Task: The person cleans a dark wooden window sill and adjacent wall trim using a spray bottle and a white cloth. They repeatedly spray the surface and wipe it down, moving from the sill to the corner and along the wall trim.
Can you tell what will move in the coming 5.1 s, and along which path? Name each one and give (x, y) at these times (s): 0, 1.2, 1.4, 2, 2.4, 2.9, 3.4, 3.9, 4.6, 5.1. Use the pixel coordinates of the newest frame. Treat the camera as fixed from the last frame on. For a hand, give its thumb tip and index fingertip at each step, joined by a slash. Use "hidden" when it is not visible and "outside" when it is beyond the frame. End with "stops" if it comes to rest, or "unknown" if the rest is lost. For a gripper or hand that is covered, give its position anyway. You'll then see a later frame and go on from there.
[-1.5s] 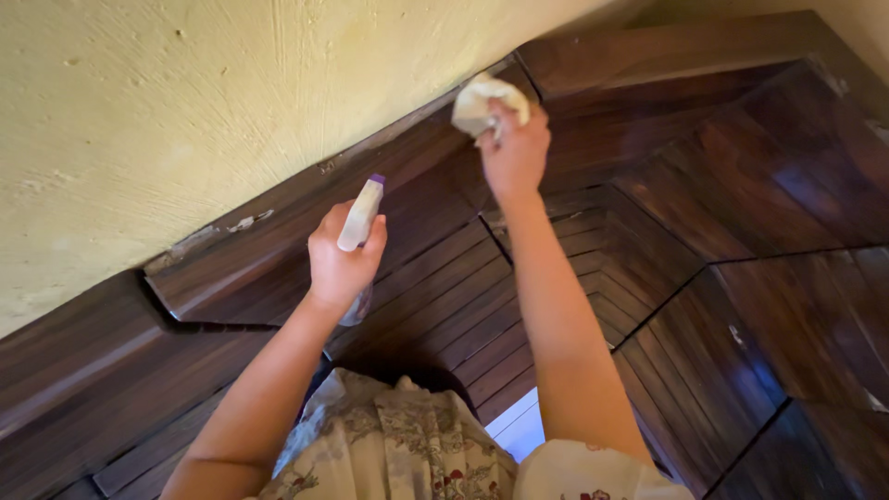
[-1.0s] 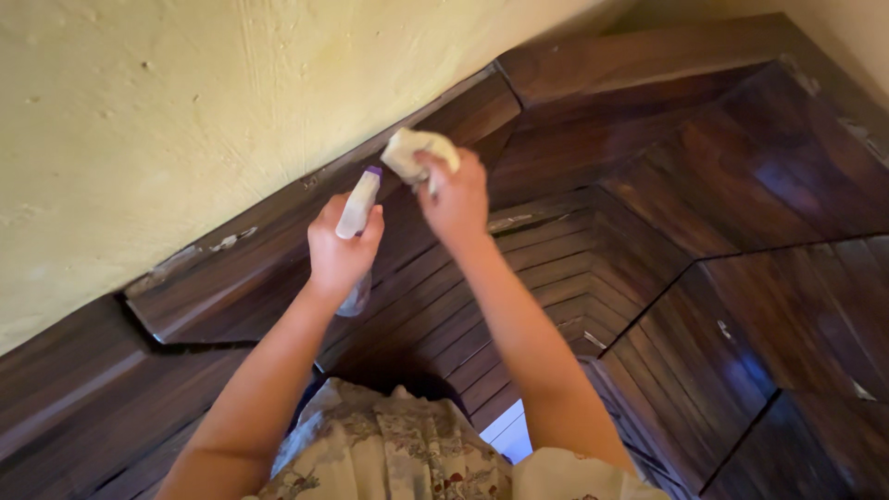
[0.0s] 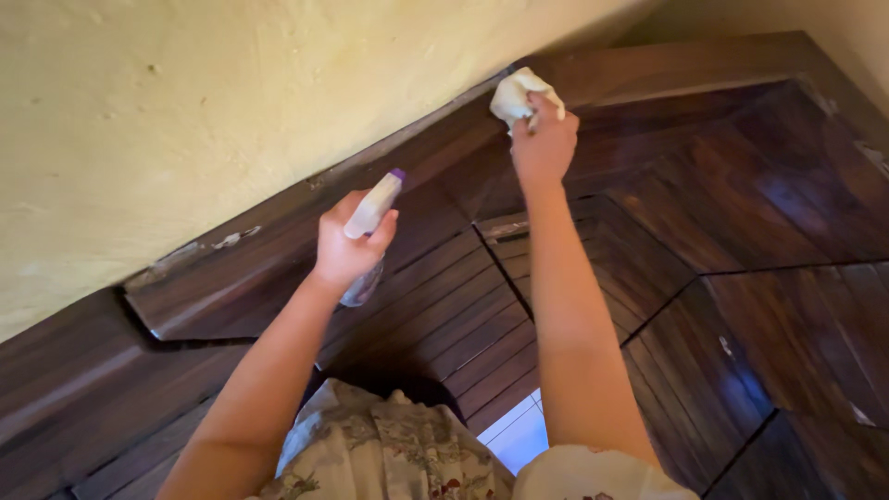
clear spray bottle with white head and purple nozzle: (369, 212) (315, 255) (297, 276) (244, 299) (229, 304) (243, 290) (294, 270) (325, 246) (349, 220) (364, 217)
crumpled white cloth: (522, 97) (427, 152) (351, 205) (292, 247) (326, 216) (386, 183) (385, 179) (376, 190) (399, 179) (475, 126)
left hand: (393, 213)/(382, 202) (340, 250)/(328, 237) (322, 270)/(308, 254) (270, 292)/(252, 275) (256, 297)/(237, 281) (270, 287)/(256, 272) (319, 266)/(302, 251) (350, 242)/(335, 224) (375, 220)/(362, 201) (388, 218)/(381, 200)
right hand: (517, 123)/(530, 94) (424, 185)/(430, 156) (363, 238)/(358, 207) (306, 283)/(285, 254) (331, 257)/(324, 224) (385, 210)/(389, 184) (393, 213)/(390, 184) (383, 227)/(378, 199) (399, 214)/(397, 184) (470, 161)/(475, 132)

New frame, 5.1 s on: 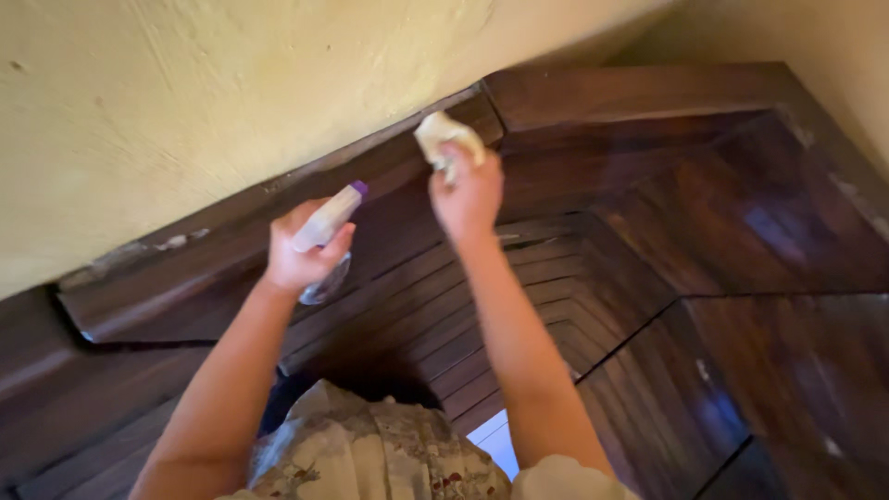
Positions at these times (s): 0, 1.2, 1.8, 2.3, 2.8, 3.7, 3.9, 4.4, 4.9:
clear spray bottle with white head and purple nozzle: (324, 224) (328, 228) (334, 214) (429, 162) (430, 162) (427, 156) (427, 156) (417, 166) (422, 169)
crumpled white cloth: (446, 139) (438, 150) (443, 144) (505, 117) (515, 103) (510, 95) (527, 83) (516, 89) (517, 91)
left hand: (349, 226)/(343, 207) (351, 231)/(345, 211) (360, 215)/(347, 204) (453, 165)/(440, 161) (451, 166)/(441, 159) (451, 163)/(438, 158) (448, 163)/(439, 155) (436, 176)/(434, 163) (442, 179)/(438, 163)
right hand: (441, 173)/(446, 145) (435, 176)/(444, 152) (446, 172)/(450, 147) (496, 152)/(509, 118) (507, 133)/(518, 104) (512, 127)/(515, 100) (520, 118)/(526, 89) (504, 125)/(508, 96) (505, 128)/(512, 97)

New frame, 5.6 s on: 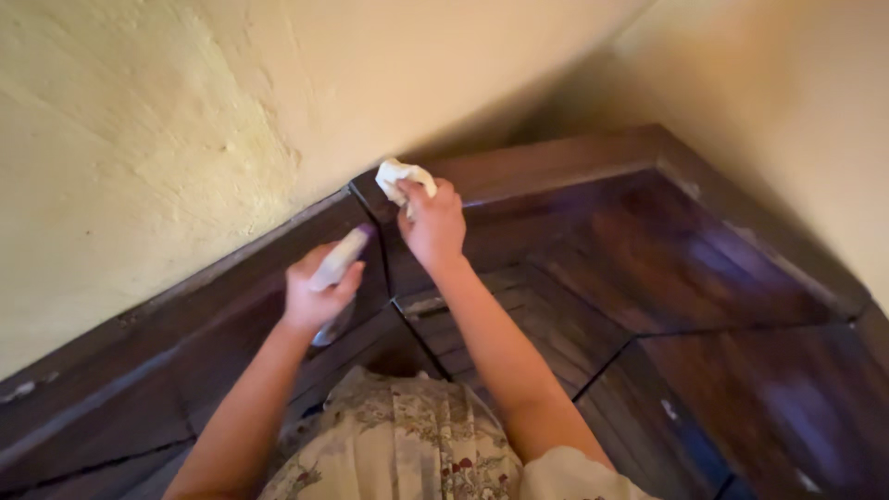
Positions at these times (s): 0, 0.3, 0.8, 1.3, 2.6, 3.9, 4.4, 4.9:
clear spray bottle with white head and purple nozzle: (336, 264) (381, 239) (395, 216) (427, 198) (416, 200) (409, 213) (415, 219) (439, 204)
crumpled white cloth: (401, 179) (468, 151) (475, 164) (479, 169) (536, 159) (521, 149) (536, 159) (540, 152)
left hand: (358, 264)/(347, 248) (400, 242)/(391, 227) (414, 218)/(402, 215) (445, 203)/(435, 199) (435, 208)/(429, 198) (428, 222)/(426, 206) (435, 226)/(431, 206) (458, 207)/(450, 199)
right hand: (406, 209)/(402, 180) (464, 177)/(474, 150) (476, 193)/(481, 163) (479, 203)/(485, 173) (530, 185)/(541, 160) (514, 178)/(521, 153) (528, 187)/(539, 161) (541, 179)/(546, 155)

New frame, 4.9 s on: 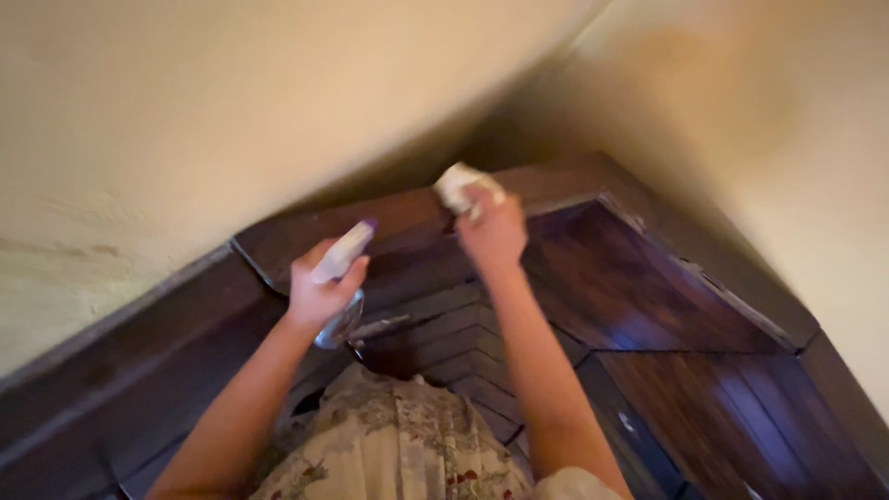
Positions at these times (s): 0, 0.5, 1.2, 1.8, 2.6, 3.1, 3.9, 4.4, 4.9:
clear spray bottle with white head and purple nozzle: (340, 256) (416, 235) (424, 223) (423, 225) (379, 245) (364, 255) (360, 261) (371, 257) (384, 252)
crumpled white cloth: (465, 187) (463, 201) (506, 188) (493, 187) (519, 178) (435, 207) (460, 194) (418, 216) (489, 191)
left hand: (363, 259)/(355, 249) (435, 239)/(425, 233) (446, 229)/(434, 225) (444, 230)/(433, 226) (402, 246)/(391, 242) (387, 255)/(377, 245) (383, 262)/(372, 251) (392, 257)/(382, 250) (405, 254)/(394, 250)
right hand: (467, 217)/(472, 190) (461, 233)/(464, 204) (507, 216)/(511, 189) (492, 219)/(499, 191) (510, 205)/(520, 180) (439, 240)/(439, 212) (466, 225)/(466, 197) (413, 255)/(415, 223) (480, 221)/(489, 193)

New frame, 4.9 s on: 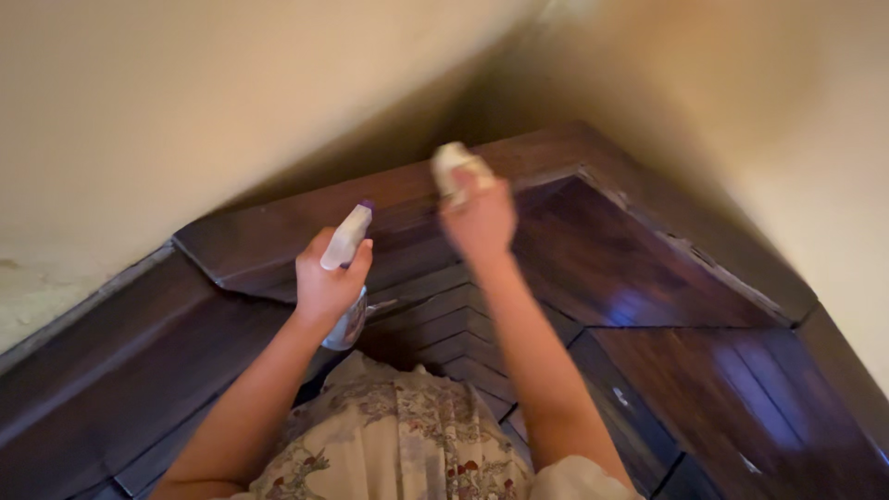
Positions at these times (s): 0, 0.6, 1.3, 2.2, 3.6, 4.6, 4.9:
clear spray bottle with white head and purple nozzle: (344, 240) (369, 228) (371, 225) (379, 219) (366, 236) (358, 231) (352, 237)
crumpled white cloth: (458, 168) (518, 151) (516, 156) (491, 155) (471, 152) (418, 180) (463, 156)
left hand: (367, 241)/(355, 238) (392, 230)/(381, 227) (393, 229)/(382, 225) (403, 224)/(394, 215) (385, 239)/(369, 217) (380, 231)/(364, 213) (374, 237)/(356, 222)
right hand: (451, 201)/(459, 170) (509, 178)/(520, 154) (511, 183)/(520, 160) (482, 186)/(490, 160) (467, 185)/(481, 147) (429, 216)/(423, 182) (462, 188)/(466, 157)

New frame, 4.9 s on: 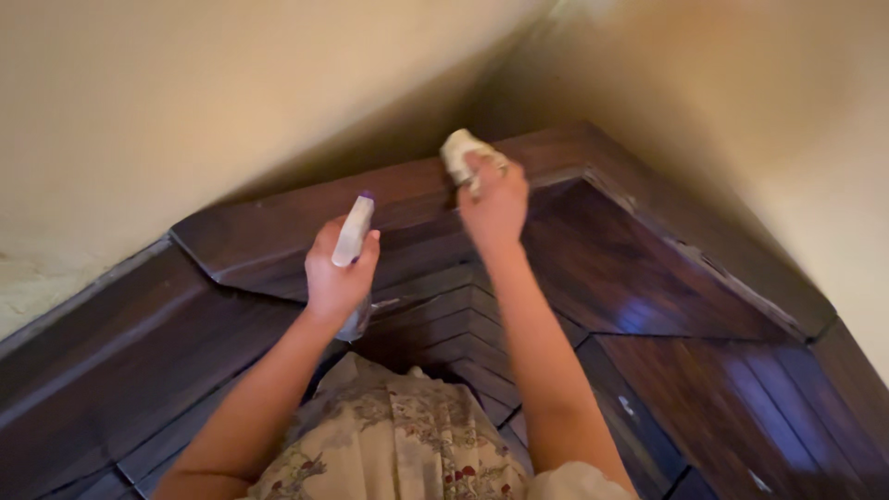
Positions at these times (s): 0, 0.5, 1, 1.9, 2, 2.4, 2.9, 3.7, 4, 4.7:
clear spray bottle with white head and purple nozzle: (351, 235) (356, 230) (375, 226) (400, 216) (404, 214) (408, 214) (416, 211) (394, 217) (377, 228) (330, 247)
crumpled white cloth: (468, 154) (480, 151) (466, 161) (485, 163) (467, 173) (539, 150) (509, 161) (537, 153) (423, 190) (381, 199)
left hand: (374, 235)/(356, 219) (378, 230)/(363, 214) (398, 226)/(380, 211) (421, 220)/(408, 204) (425, 218)/(411, 202) (430, 217)/(418, 200) (436, 215)/(423, 202) (414, 221)/(402, 205) (398, 230)/(386, 215) (352, 245)/(334, 230)
right hand: (466, 187)/(471, 155) (476, 185)/(479, 153) (473, 195)/(472, 163) (481, 199)/(486, 166) (467, 208)/(470, 174) (530, 181)/(540, 150) (512, 193)/(518, 163) (530, 177)/(546, 148) (428, 228)/(427, 195) (391, 233)/(383, 201)

